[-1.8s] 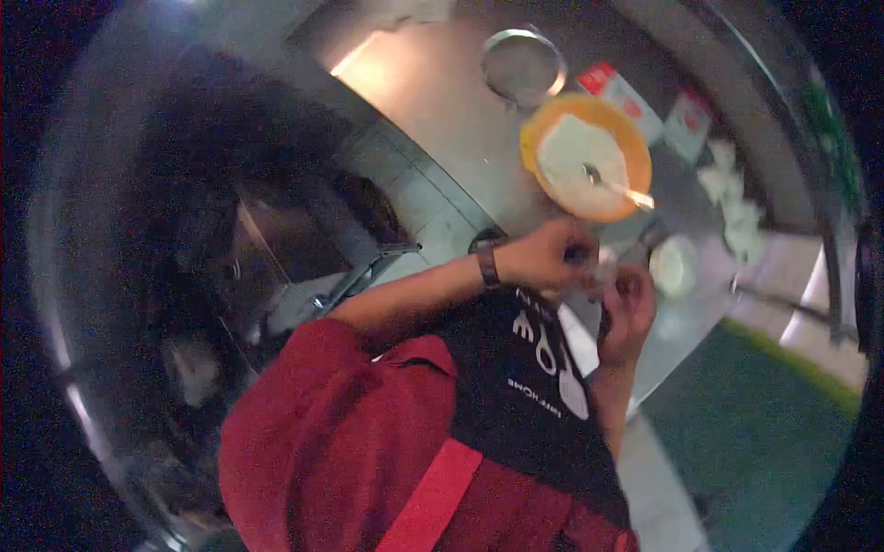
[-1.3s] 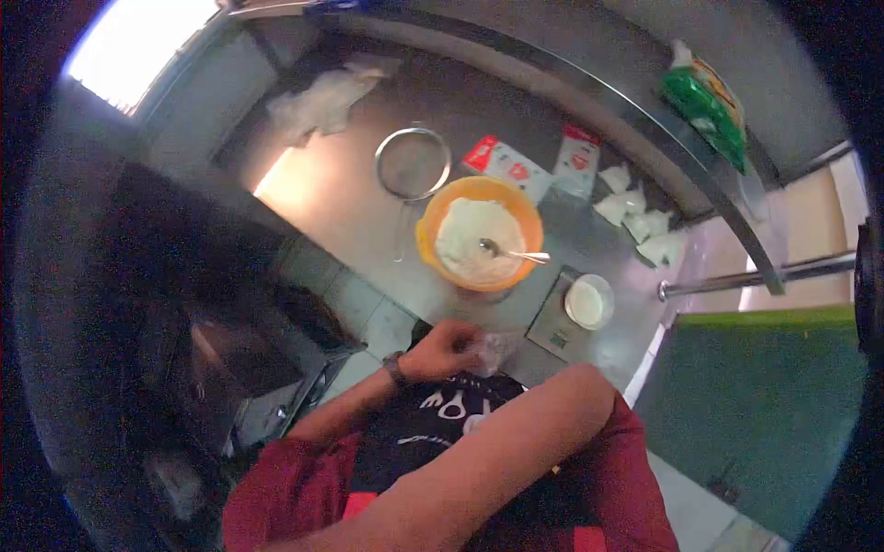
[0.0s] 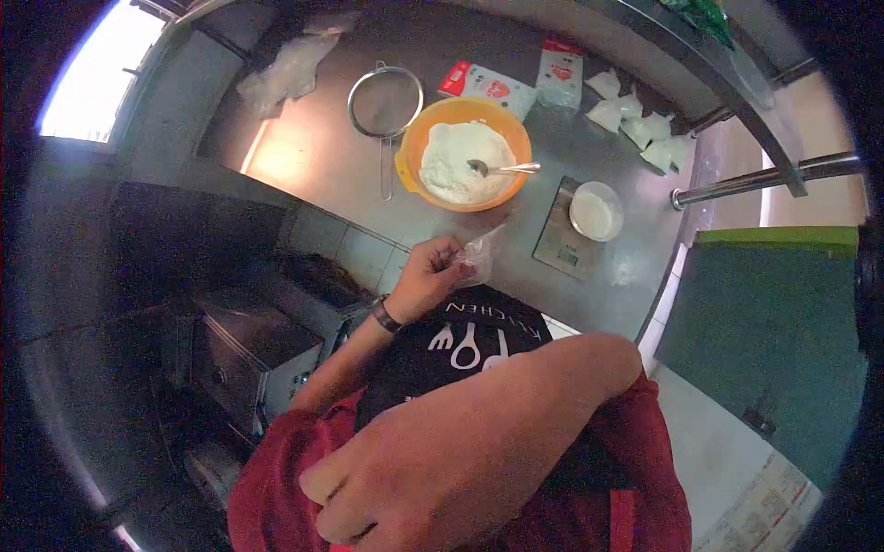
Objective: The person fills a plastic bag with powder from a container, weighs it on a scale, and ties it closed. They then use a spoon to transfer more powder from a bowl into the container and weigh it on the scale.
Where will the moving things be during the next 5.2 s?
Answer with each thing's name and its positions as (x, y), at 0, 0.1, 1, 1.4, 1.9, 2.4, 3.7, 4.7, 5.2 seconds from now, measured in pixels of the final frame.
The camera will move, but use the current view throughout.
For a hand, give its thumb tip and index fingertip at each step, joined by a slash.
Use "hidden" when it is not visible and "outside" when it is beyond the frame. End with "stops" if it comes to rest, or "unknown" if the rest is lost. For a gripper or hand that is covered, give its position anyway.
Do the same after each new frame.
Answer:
small clear plastic bag: (475, 259) (479, 260) (490, 261) (502, 258) (518, 286) (539, 290) (530, 279) (527, 307) (517, 296)
left hand: (469, 263)/(458, 265) (473, 265)/(462, 265) (482, 265)/(475, 264) (479, 263)/(481, 259) (499, 245)/(503, 261) (516, 285)/(560, 263) (525, 283)/(536, 264) (526, 308)/(535, 284) (524, 301)/(535, 271)
right hand: (427, 551)/(406, 542) (420, 549)/(416, 532) outside (563, 289)/(567, 275) (556, 284)/(543, 284) (560, 265)/(547, 253) (548, 294)/(555, 297) (524, 340)/(559, 250) (520, 341)/(540, 254)

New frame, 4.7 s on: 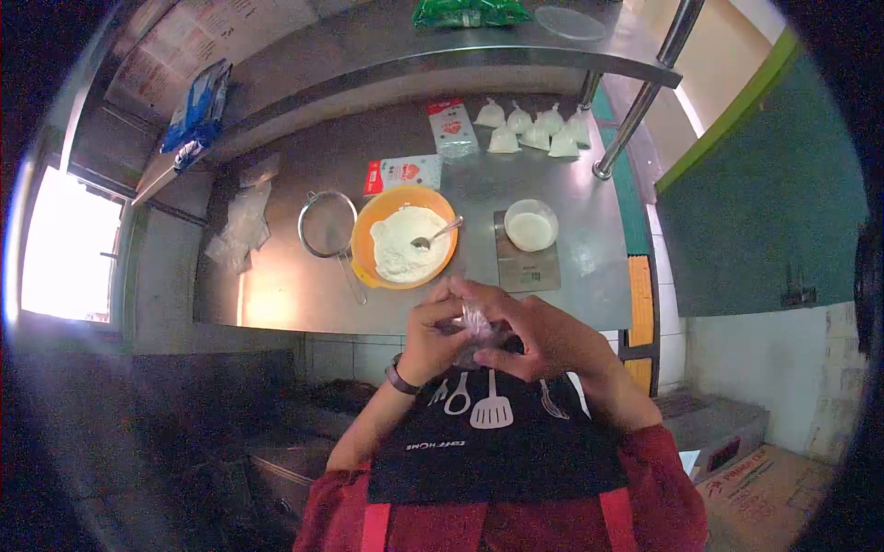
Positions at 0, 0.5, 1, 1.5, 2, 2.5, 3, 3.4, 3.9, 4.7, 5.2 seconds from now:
small clear plastic bag: (477, 328) (462, 323) (448, 372) (455, 389) (418, 324) (453, 343) (468, 359) (456, 321) (474, 306) (455, 315) (460, 318)
round translucent plastic container: (530, 225) (530, 225) (530, 225) (530, 225) (530, 225) (530, 225) (535, 226) (579, 239) (571, 307) (510, 311) (546, 309)
left hand: (484, 331)/(482, 310) (480, 327)/(475, 298) (449, 349)/(424, 338) (437, 414)/(465, 361) (433, 337)/(421, 293) (474, 336)/(443, 316) (485, 357)/(449, 325) (463, 324)/(449, 293) (483, 330)/(481, 281) (466, 336)/(466, 295) (483, 327)/(477, 296)
right hand: (483, 354)/(466, 271) (476, 356)/(451, 282) (559, 281)/(575, 259) (580, 269)/(610, 242) (527, 253)/(561, 200) (531, 253)/(549, 191) (531, 248)/(548, 200) (554, 269)/(599, 212) (560, 363)/(597, 258) (524, 346)/(496, 295) (544, 353)/(565, 281)

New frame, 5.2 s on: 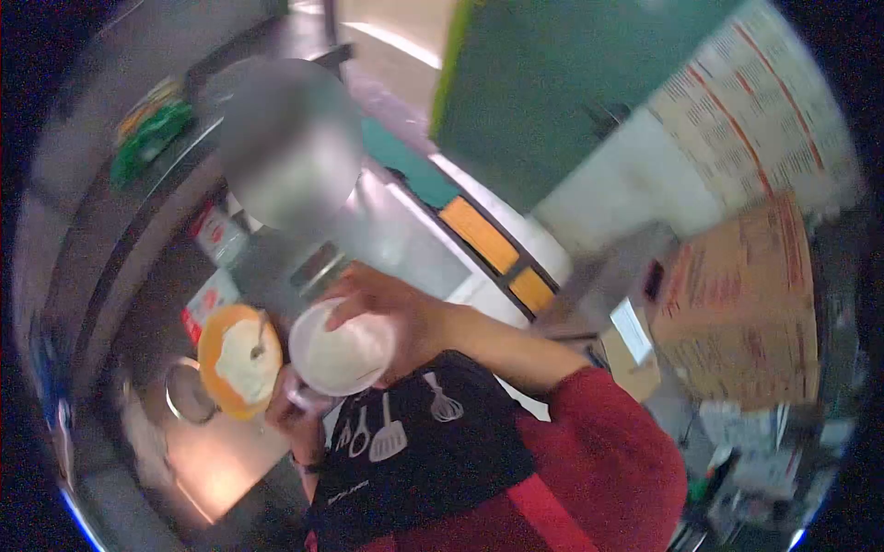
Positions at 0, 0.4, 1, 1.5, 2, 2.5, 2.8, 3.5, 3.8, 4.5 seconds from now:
small clear plastic bag: (305, 396) (314, 367) (309, 371) (314, 364) (309, 374) (324, 381) (321, 384) (323, 380) (321, 367) (279, 347)
round translucent plastic container: (341, 345) (380, 320) (377, 315) (358, 311) (335, 340) (329, 360) (331, 371) (336, 368) (331, 356) (327, 278)
left hand: (326, 389)/(305, 368) (338, 366)/(316, 338) (334, 368)/(305, 342) (337, 374)/(307, 338) (332, 380)/(302, 348) (339, 389)/(316, 361) (339, 390)/(316, 362) (342, 385)/(318, 358) (341, 374)/(314, 347) (287, 355)/(263, 329)
right hand: (374, 376)/(330, 316) (393, 367)/(380, 290) (395, 368)/(383, 281) (384, 360)/(363, 271) (374, 358)/(315, 323) (368, 372)/(311, 354) (370, 383)/(316, 367) (372, 380)/(325, 365) (366, 368)/(323, 353) (349, 318)/(336, 237)

